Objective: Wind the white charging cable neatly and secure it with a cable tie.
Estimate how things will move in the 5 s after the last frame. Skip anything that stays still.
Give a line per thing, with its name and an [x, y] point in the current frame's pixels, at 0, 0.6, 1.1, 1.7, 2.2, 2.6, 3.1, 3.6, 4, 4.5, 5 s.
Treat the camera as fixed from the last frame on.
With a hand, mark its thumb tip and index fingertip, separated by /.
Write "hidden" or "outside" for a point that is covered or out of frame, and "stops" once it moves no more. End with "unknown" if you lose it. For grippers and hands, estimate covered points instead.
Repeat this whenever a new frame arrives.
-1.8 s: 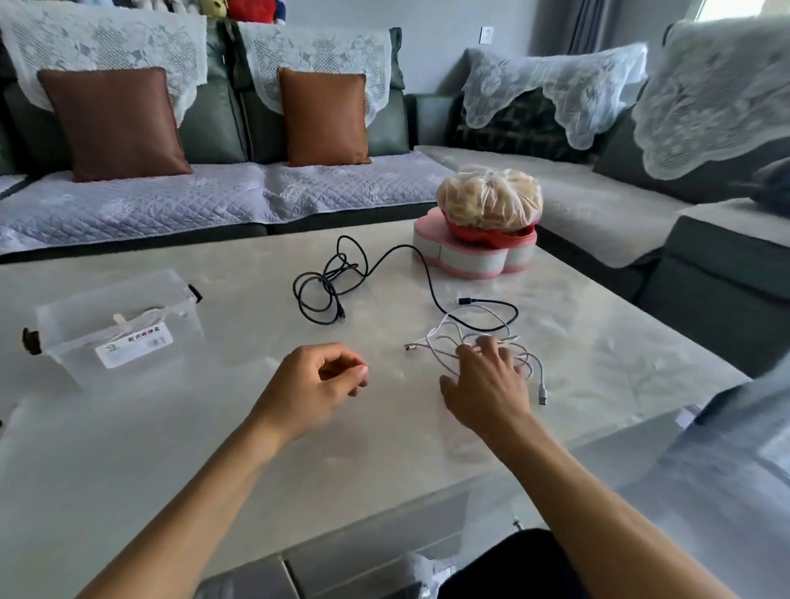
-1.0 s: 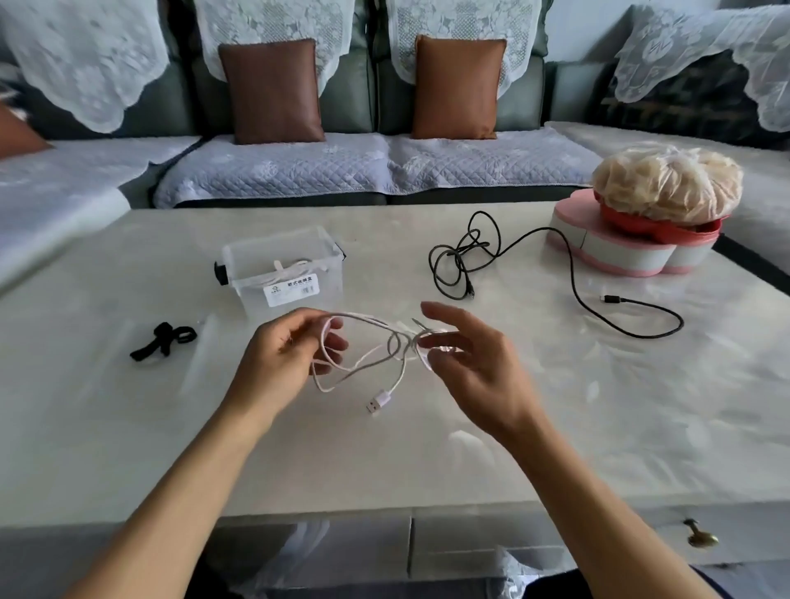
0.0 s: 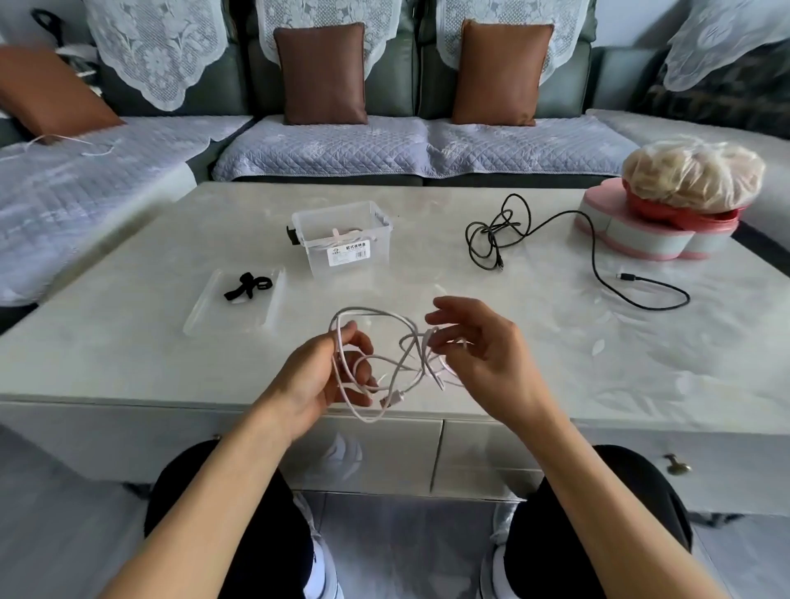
white charging cable: [389, 358] [410, 446] [470, 430] [425, 351] [426, 324] [434, 318] [428, 317] [423, 322] [421, 316] [423, 315] [427, 318]
white charging cable: hidden [392, 575] [392, 555] stops
left hand: [357, 329]/[374, 356] [419, 381]/[432, 369] [379, 321]/[379, 328] [352, 298]/[364, 293] [381, 263]/[385, 254] [412, 288]/[420, 286] [402, 274]/[404, 275] [395, 265]/[406, 265] [390, 254]/[394, 248] [411, 265]/[412, 250] [418, 288]/[414, 292]
right hand: [455, 348]/[434, 309] [464, 347]/[439, 301] [446, 345]/[441, 365] [399, 263]/[394, 281] [413, 284]/[410, 279] [437, 255]/[427, 276] [426, 274]/[420, 281] [427, 285]/[419, 286] [424, 287]/[417, 294] [434, 281]/[426, 288] [437, 278]/[428, 287]

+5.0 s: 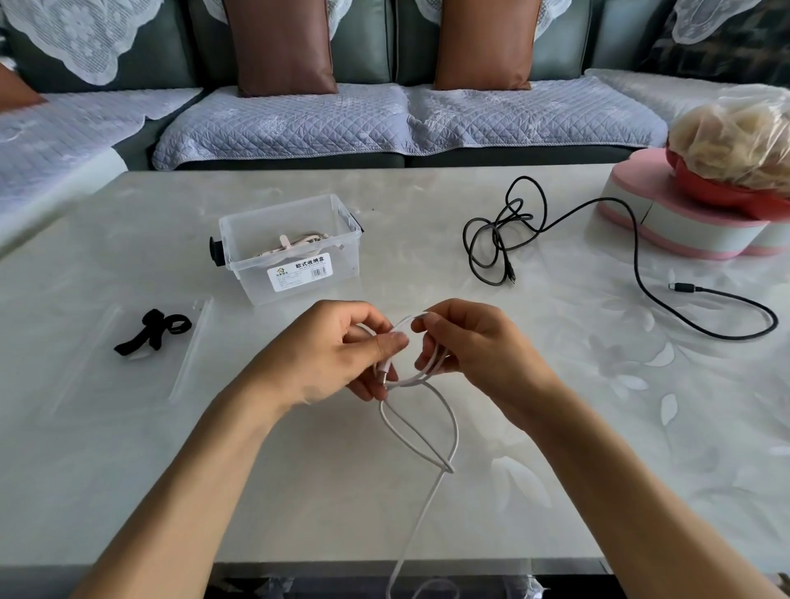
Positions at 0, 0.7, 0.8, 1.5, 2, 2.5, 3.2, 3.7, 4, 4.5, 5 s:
white charging cable: [416, 389] [418, 382] [422, 379] [400, 360] [384, 378] [405, 342] [406, 391] [376, 371] [383, 369] [385, 328] [436, 371]
left hand: [399, 337]/[393, 343] [406, 331]/[373, 352] [409, 321]/[384, 343] [367, 278]/[383, 314] [379, 278]/[385, 301] [302, 259]/[313, 283] [344, 355]/[345, 384] [315, 325]/[315, 349] [327, 316]/[331, 344] [301, 310]/[309, 326] [371, 360]/[377, 339]
right hand: [429, 318]/[414, 334] [435, 315]/[426, 329] [441, 313]/[432, 325] [408, 322]/[393, 334] [391, 331]/[380, 341] [446, 356]/[429, 366] [436, 324]/[420, 329] [418, 318]/[409, 327] [392, 376]/[379, 373] [488, 336]/[481, 342] [498, 330]/[484, 336]

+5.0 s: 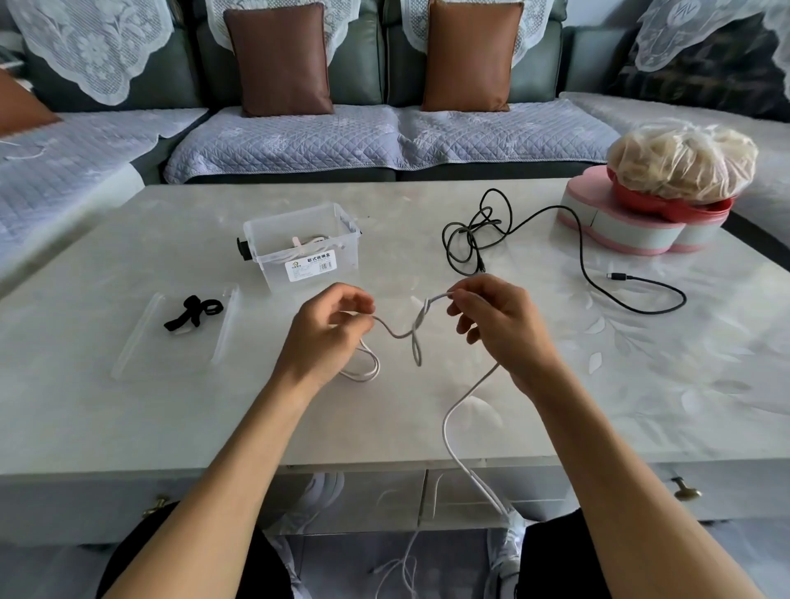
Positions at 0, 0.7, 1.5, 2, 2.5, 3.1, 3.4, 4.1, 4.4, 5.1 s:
white charging cable: [417, 327] [415, 349] [418, 467] [398, 444] [368, 424] [391, 392] [400, 381] [370, 426] [338, 415] [318, 443]
left hand: [370, 318]/[375, 304] [420, 300]/[430, 308] [370, 443]/[293, 449] [370, 429]/[361, 420] [349, 353]/[351, 360] [343, 346]/[355, 367] [359, 362]/[326, 372] [362, 371]/[321, 374] [329, 361]/[282, 370] [307, 334]/[314, 344]
right hand: [461, 297]/[451, 302] [454, 312]/[448, 308] [507, 376]/[503, 393] [434, 421]/[408, 398] [388, 395]/[373, 398] [427, 330]/[417, 325] [444, 331]/[436, 327] [374, 363]/[362, 341] [425, 330]/[417, 314] [352, 359]/[348, 386]

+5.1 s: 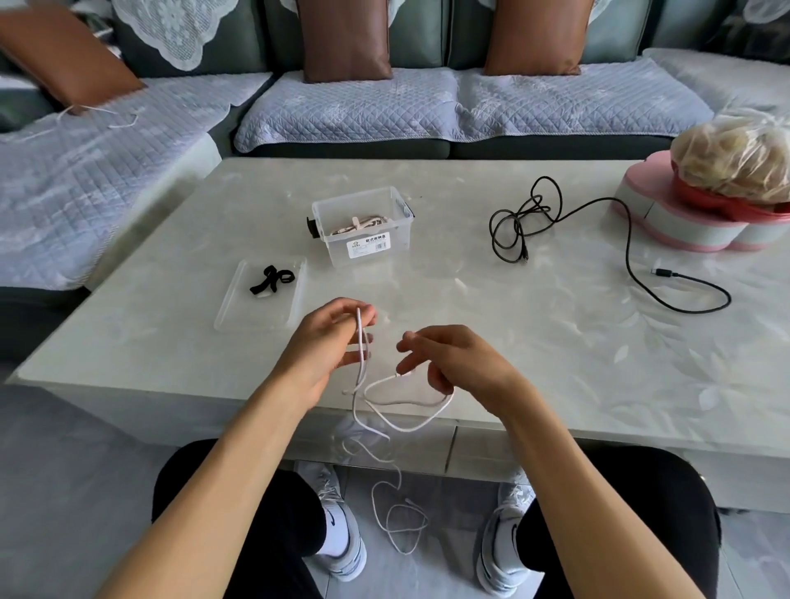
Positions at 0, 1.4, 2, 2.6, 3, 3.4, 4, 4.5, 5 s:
white charging cable: [374, 395] [375, 373] [408, 451] [418, 414] [399, 328] [385, 294] [406, 302] [417, 298] [430, 283]
left hand: [369, 311]/[374, 319] [305, 376]/[315, 390] [415, 395]/[416, 389] [415, 350]/[414, 367] [417, 319]/[414, 321] [408, 261]/[411, 272] [401, 273]/[407, 271] [420, 302]/[420, 320] [422, 268]/[426, 270]
right hand: [404, 334]/[398, 354] [442, 378]/[456, 398] [412, 378]/[410, 391] [434, 346]/[436, 360] [437, 303]/[434, 317] [439, 260]/[431, 267] [449, 267]/[446, 280] [465, 269]/[461, 271] [445, 278]/[452, 274]

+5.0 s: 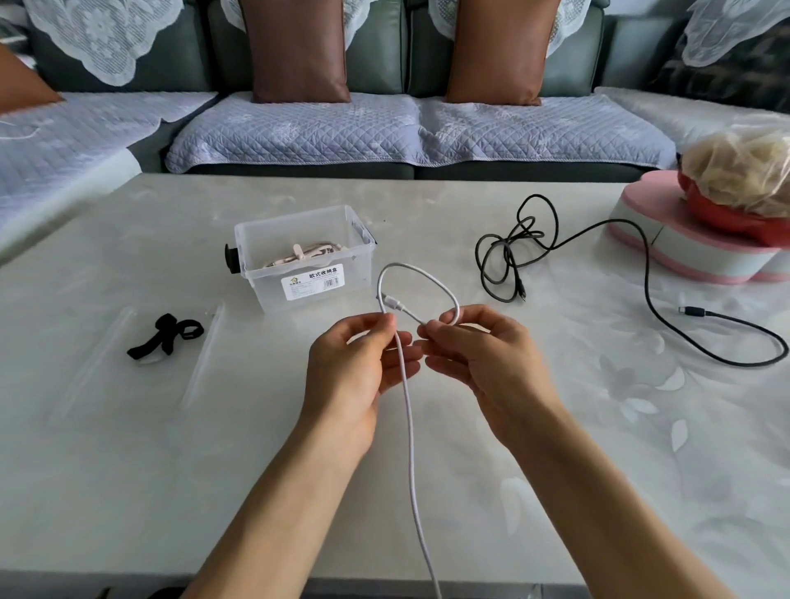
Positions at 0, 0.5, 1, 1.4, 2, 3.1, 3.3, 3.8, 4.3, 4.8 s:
white charging cable: [402, 340] [408, 352] [410, 358] [415, 369] [397, 377] [352, 345] [372, 341] [405, 330] [423, 355] [432, 352]
left hand: [390, 316]/[397, 320] [403, 320]/[410, 323] [401, 331]/[402, 320] [410, 332]/[408, 309] [388, 329]/[416, 326] [284, 289]/[300, 272] [306, 285]/[317, 270] [352, 302]/[364, 312] [407, 322]/[422, 336] [409, 332]/[411, 325]
right hand: [425, 332]/[437, 327] [438, 312]/[417, 350] [440, 322]/[420, 329] [432, 341]/[415, 354] [424, 353]/[413, 371] [426, 376]/[423, 390] [449, 333]/[444, 345] [436, 313]/[428, 321] [431, 319]/[424, 321] [420, 319]/[415, 327]

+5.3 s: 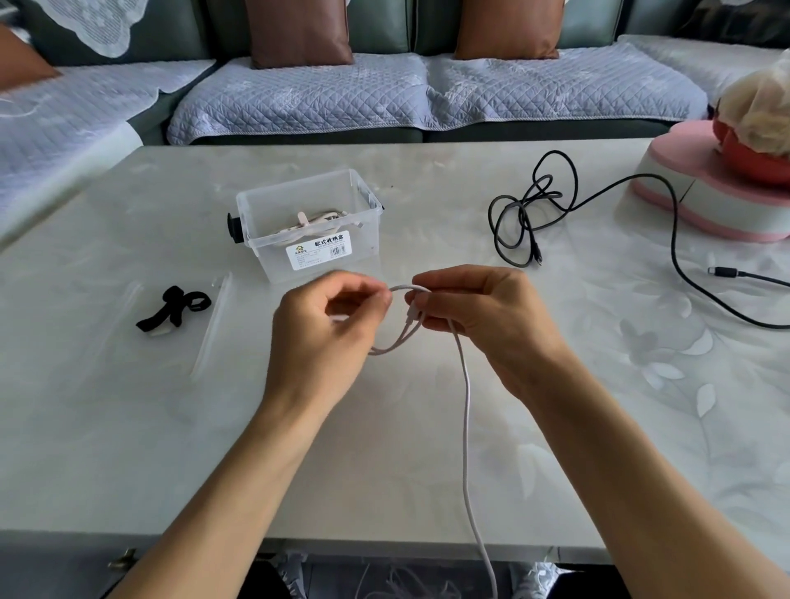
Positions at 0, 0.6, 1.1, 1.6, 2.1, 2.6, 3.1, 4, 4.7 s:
white charging cable: [417, 321] [391, 314] [384, 319] [399, 354] [383, 329] [409, 345] [388, 308] [381, 299] [398, 352]
left hand: [385, 291]/[387, 283] [344, 258]/[364, 299] [338, 279]/[364, 299] [375, 272]/[386, 317] [336, 282]/[342, 309] [395, 269]/[380, 322] [348, 266]/[360, 308] [315, 269]/[346, 294] [395, 302]/[396, 315]
right hand: [416, 304]/[415, 287] [393, 325]/[389, 324] [391, 308]/[376, 315] [402, 304]/[385, 322] [399, 312]/[381, 321] [409, 285]/[396, 289] [394, 306]/[384, 316] [369, 319]/[374, 289] [403, 312]/[394, 335]

